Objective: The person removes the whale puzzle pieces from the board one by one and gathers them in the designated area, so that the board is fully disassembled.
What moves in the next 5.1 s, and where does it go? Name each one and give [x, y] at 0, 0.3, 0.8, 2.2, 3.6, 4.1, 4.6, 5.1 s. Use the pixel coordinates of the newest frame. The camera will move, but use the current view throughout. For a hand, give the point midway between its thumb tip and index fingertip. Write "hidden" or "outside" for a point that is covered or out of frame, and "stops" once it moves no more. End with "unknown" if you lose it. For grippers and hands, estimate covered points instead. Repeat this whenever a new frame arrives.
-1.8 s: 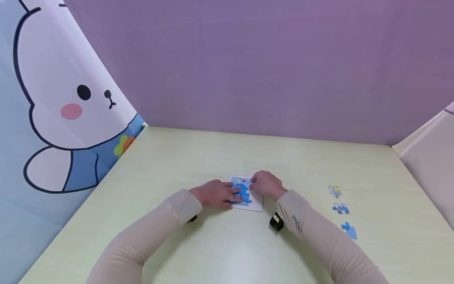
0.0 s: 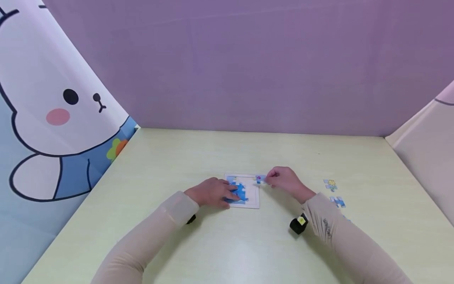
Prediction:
pale blue puzzle piece with pink spot: [260, 180] [278, 179] [303, 174] [309, 183] stops
right hand: [265, 180] [282, 179] [306, 176] [313, 184] [254, 185] [242, 187] [238, 188] [238, 189]

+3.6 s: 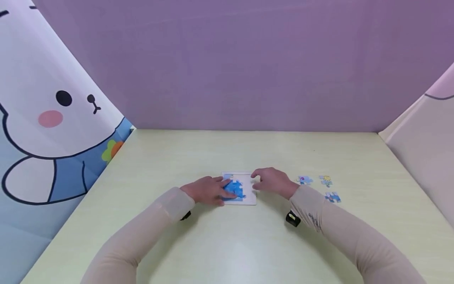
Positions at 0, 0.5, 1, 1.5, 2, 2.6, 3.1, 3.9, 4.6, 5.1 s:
solid blue puzzle piece: [238, 187] [238, 187] [236, 187] [235, 187] [236, 188] [237, 189] [238, 189] [250, 189] [267, 187] [280, 191]
right hand: [250, 184] [238, 186] [235, 187] [235, 188] [234, 184] [235, 183] [235, 184] [248, 184] [267, 182] [278, 183]

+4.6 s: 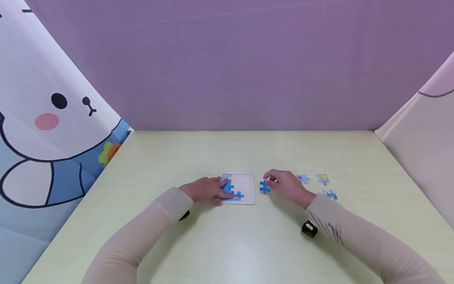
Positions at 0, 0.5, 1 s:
solid blue puzzle piece: [265, 187] [277, 190] [290, 192]
right hand: [264, 182] [275, 182] [289, 184]

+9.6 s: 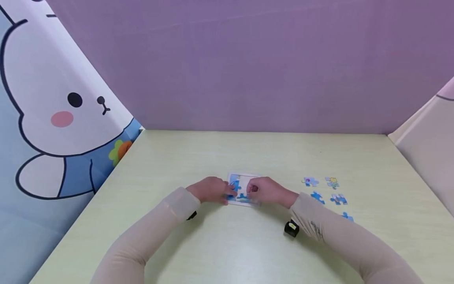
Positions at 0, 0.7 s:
blue puzzle piece with pale straight edge: [244, 199] [275, 199]
right hand: [247, 196] [279, 196]

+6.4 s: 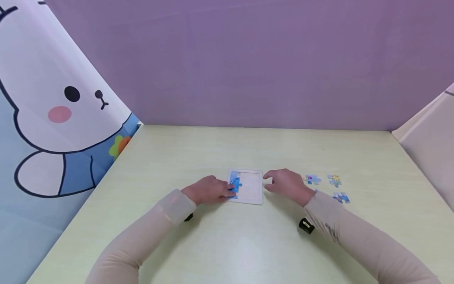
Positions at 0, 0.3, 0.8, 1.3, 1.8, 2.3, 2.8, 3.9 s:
light blue corner puzzle piece: [235, 174] [235, 174] [235, 174] [235, 174] [235, 175] [239, 175] [257, 175] [277, 175]
right hand: [263, 184] [254, 185] [242, 182] [238, 186] [238, 181] [243, 180] [259, 179] [280, 178]

